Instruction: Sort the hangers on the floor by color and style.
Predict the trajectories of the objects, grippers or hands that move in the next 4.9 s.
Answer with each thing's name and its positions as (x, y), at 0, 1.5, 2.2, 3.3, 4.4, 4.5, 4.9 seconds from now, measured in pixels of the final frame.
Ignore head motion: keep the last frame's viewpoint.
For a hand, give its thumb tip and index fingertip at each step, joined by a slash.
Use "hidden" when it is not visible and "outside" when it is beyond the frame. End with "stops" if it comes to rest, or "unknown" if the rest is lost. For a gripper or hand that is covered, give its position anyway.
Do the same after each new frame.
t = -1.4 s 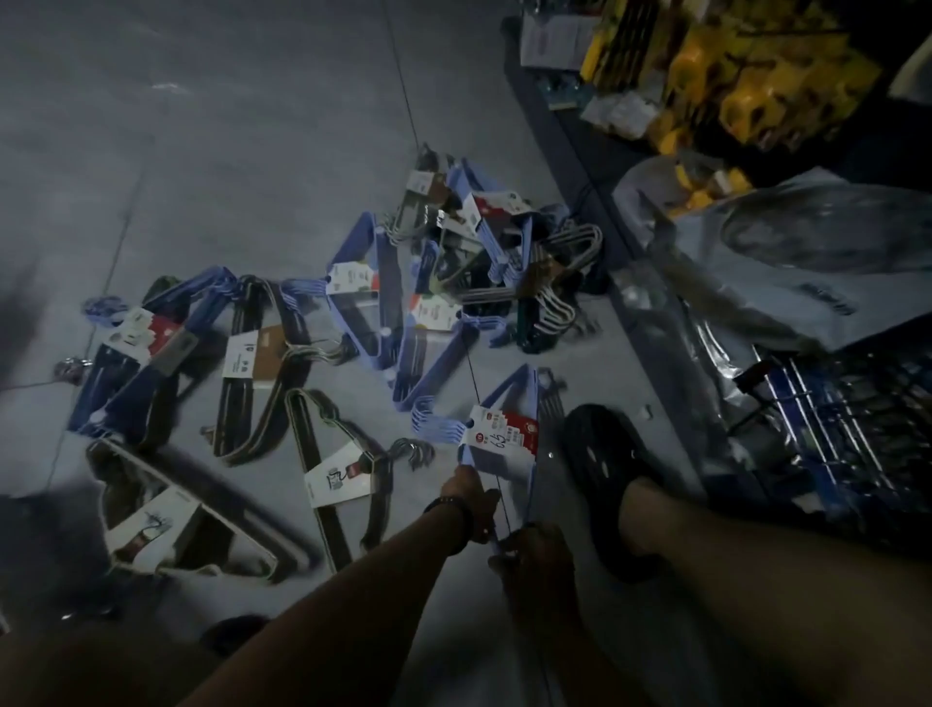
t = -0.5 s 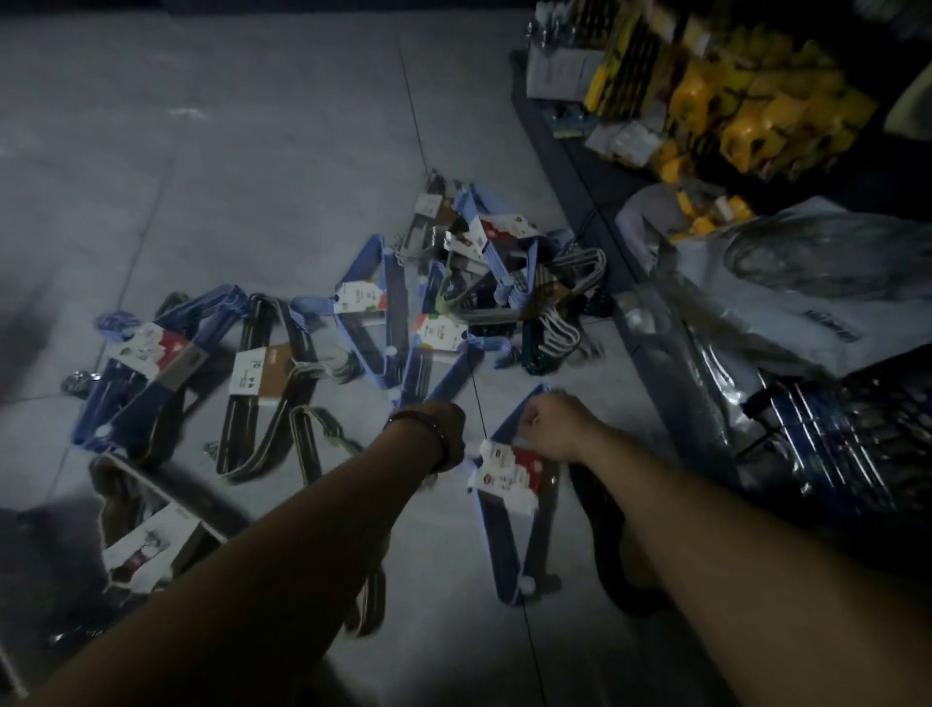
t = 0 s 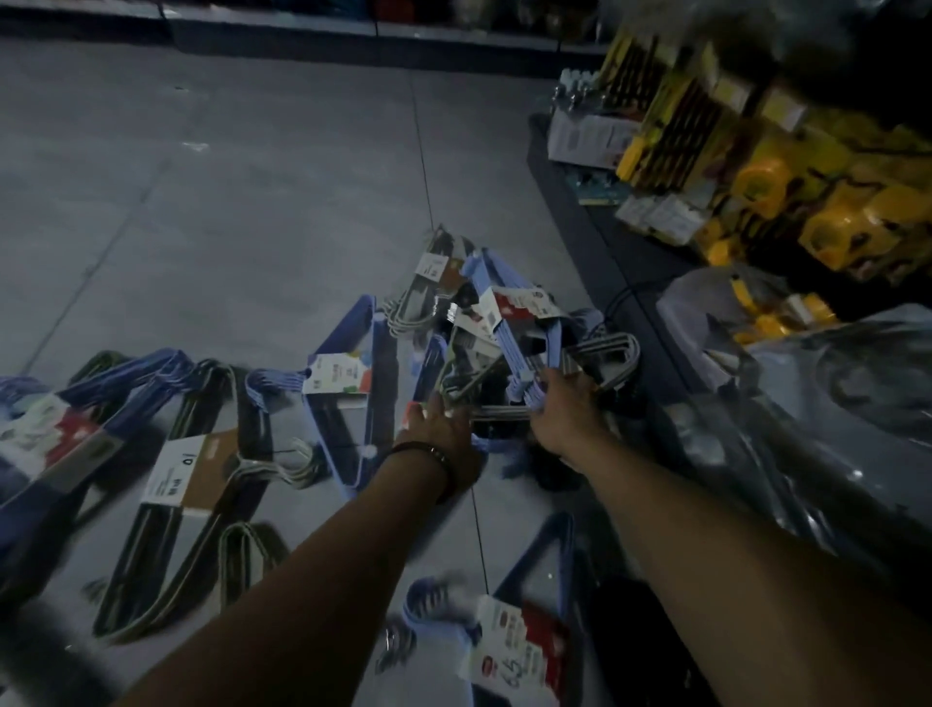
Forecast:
blue hanger pack with red and white label: (517, 313) (250, 507) hidden hidden (554, 640) stops
left hand: (478, 450)/(463, 400) (395, 586)/(351, 563) outside outside/(166, 616) (431, 566)/(429, 576) (431, 587)/(429, 584) (414, 604)/(428, 578)

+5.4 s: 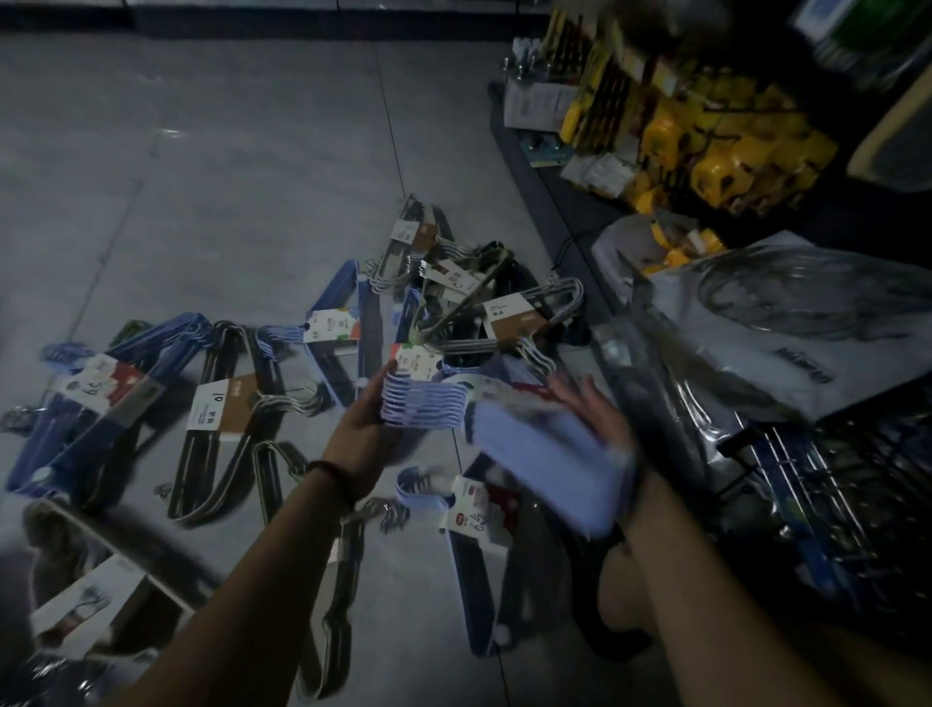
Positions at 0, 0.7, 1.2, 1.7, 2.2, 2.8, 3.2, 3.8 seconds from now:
blue hanger pack with red and white label: (524, 434) (487, 500) (475, 498) (453, 501) stops
blue hanger bundle with red and white label marked 6.5: (108, 391) (108, 391) (108, 391) (108, 391) (101, 386) (81, 355) (148, 339) (256, 368)
olive green hanger pack with white label: hidden hidden hidden hidden (18, 350) (18, 350) (18, 350) (144, 410)
left hand: (409, 431)/(407, 377) (413, 474)/(411, 462) (381, 501)/(383, 495) (16, 521)/(32, 519) (85, 468)/(55, 446) (42, 407)/(48, 408) (101, 411)/(100, 409) (156, 431)/(137, 410)
right hand: (587, 387)/(564, 382) (498, 520)/(512, 501) (487, 488)/(500, 467) (162, 508)/(184, 515) (72, 436)/(77, 421) (75, 375)/(94, 384) (118, 345)/(153, 360) (249, 364)/(243, 375)

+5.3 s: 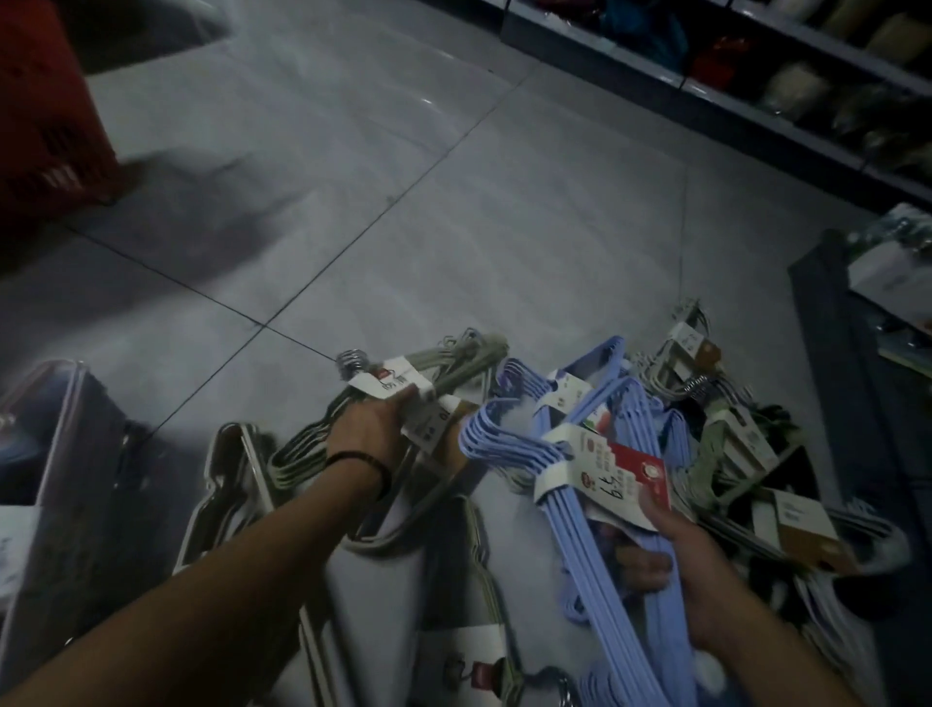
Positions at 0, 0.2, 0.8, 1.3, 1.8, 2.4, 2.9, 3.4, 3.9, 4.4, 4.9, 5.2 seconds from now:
blue hanger bundle with red and white label marked 6.5: (609, 488) (611, 488) outside outside stops
olive green hanger pack with white label: (396, 385) (412, 397) (411, 406) (411, 406) (411, 406) (411, 406) (411, 400) (437, 375) (644, 466) outside (598, 656) (557, 631)
left hand: (403, 419)/(412, 389) (449, 409)/(431, 427) (735, 628)/(721, 598) outside/(683, 672) outside/(661, 637) (348, 515)/(343, 484) (357, 512)/(357, 497) (395, 436)/(374, 455) (398, 482)/(380, 466) (503, 596)/(566, 552) (497, 445)/(585, 532) (566, 574)/(536, 629)
right hand: (634, 495)/(586, 504) (647, 495)/(605, 506) outside outside outside (513, 624)/(520, 620) (441, 602)/(441, 598) (528, 577)/(518, 573) (881, 605)/(915, 518) outside outside outside

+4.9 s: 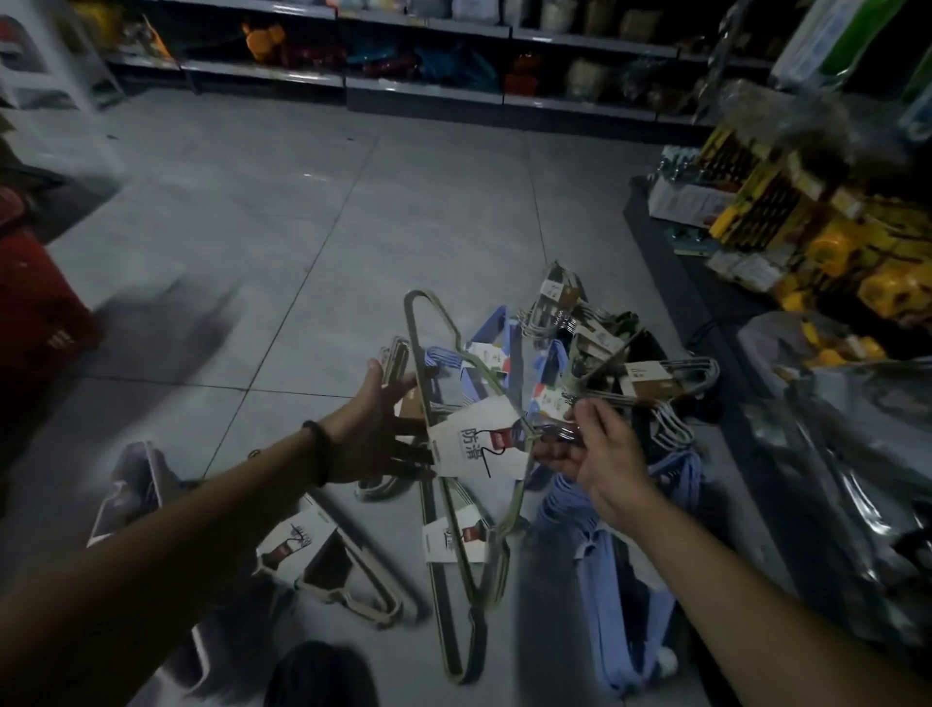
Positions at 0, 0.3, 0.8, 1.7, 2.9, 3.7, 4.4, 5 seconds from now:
olive green hanger pack with white label: (473, 440) (454, 440) (442, 481) (456, 540) (443, 513) stops
olive green hanger pack with white label: (600, 343) (600, 343) (600, 343) (600, 343) (599, 341) (619, 264) (521, 385) (491, 353)
left hand: (380, 354)/(435, 380) (424, 392)/(441, 438) (421, 462)/(421, 451) (440, 556)/(432, 557) (578, 423)/(574, 409) (608, 339)/(609, 352) (534, 390)/(543, 428) (488, 409)/(478, 360)
right hand: (578, 406)/(567, 415) (553, 435)/(545, 429) (533, 458)/(518, 462) (515, 532)/(521, 525) (575, 393)/(574, 371) (654, 290)/(650, 299) (660, 489)/(711, 554) (674, 400)/(590, 435)

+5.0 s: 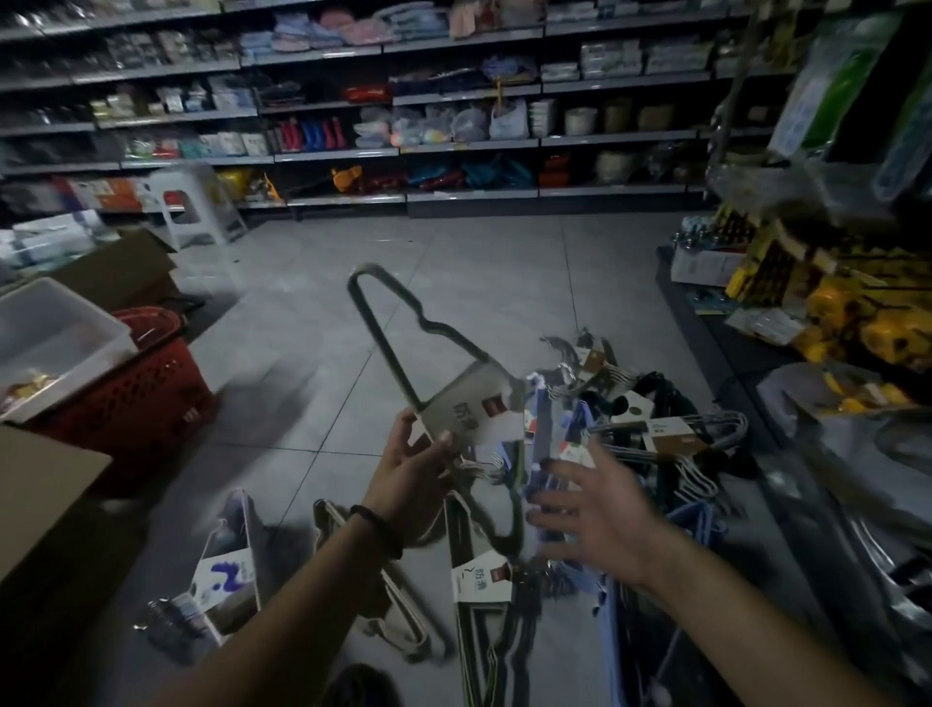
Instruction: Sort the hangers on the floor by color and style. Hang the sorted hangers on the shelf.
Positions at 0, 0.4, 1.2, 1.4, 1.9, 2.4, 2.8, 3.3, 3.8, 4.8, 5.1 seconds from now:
olive green hanger pack with white label: (469, 408) (490, 465) (480, 558) (480, 561) (481, 570) stops
left hand: (448, 444)/(442, 410) (469, 487)/(469, 467) (462, 577)/(451, 543) (460, 576)/(455, 543) (489, 592)/(476, 565) (474, 631)/(489, 604) outside (377, 589)/(384, 601) unknown
right hand: (586, 435)/(540, 467) (609, 404)/(557, 449) (555, 556)/(554, 568) (550, 557)/(546, 566) (539, 577)/(542, 565) (562, 613)/(555, 617) (567, 684)/(558, 672) (488, 603)/(496, 599) outside outside (280, 70)/(280, 83)

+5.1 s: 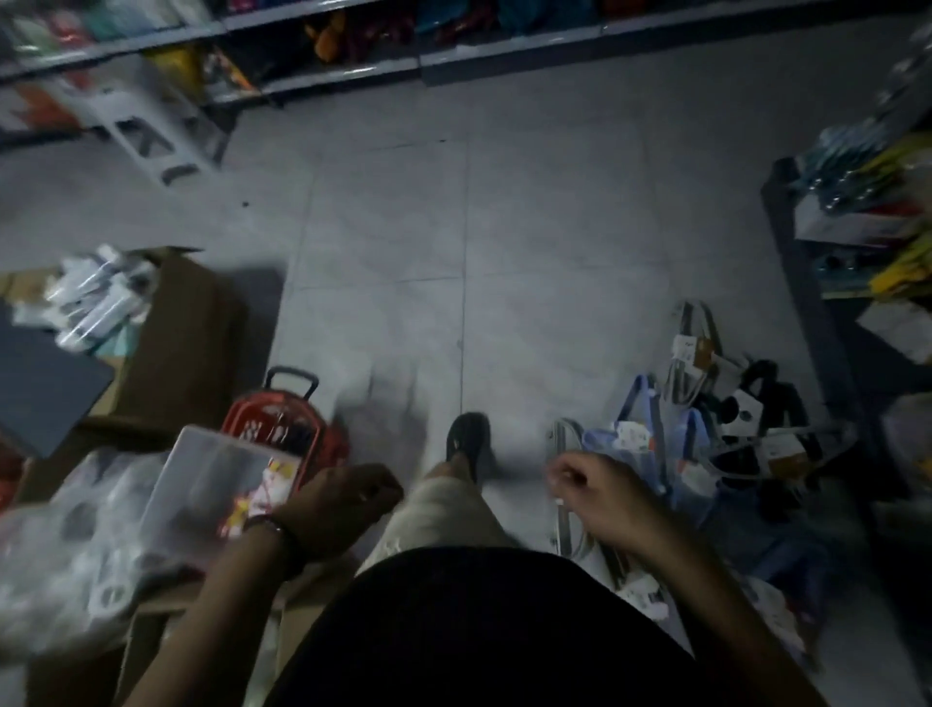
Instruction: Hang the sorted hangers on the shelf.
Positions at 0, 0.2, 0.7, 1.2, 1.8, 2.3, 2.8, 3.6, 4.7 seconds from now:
grey hanger pack with brown and white label: (568, 488) (568, 488) (568, 488) (568, 488) (568, 488) (557, 474) (528, 479) stops
blue hanger pack with multicolored label: (635, 436) (635, 436) (635, 436) (635, 436) (635, 436) (635, 436) (635, 436) (628, 438) (599, 431)
left hand: (391, 499)/(396, 505) (404, 311)/(403, 325) (559, 118)/(558, 123) (687, 193)/(676, 189) (595, 414)/(597, 424) (562, 439)/(573, 450) (548, 437)/(550, 453) (660, 425)/(677, 437) (636, 421)/(640, 426)
right hand: (551, 481)/(549, 487) (511, 337)/(511, 347) (628, 169)/(619, 184) (701, 273)/(685, 277) (576, 437)/(573, 454) (575, 459)/(572, 488) (523, 460)/(539, 494) (591, 432)/(597, 433) (597, 402)/(603, 437)

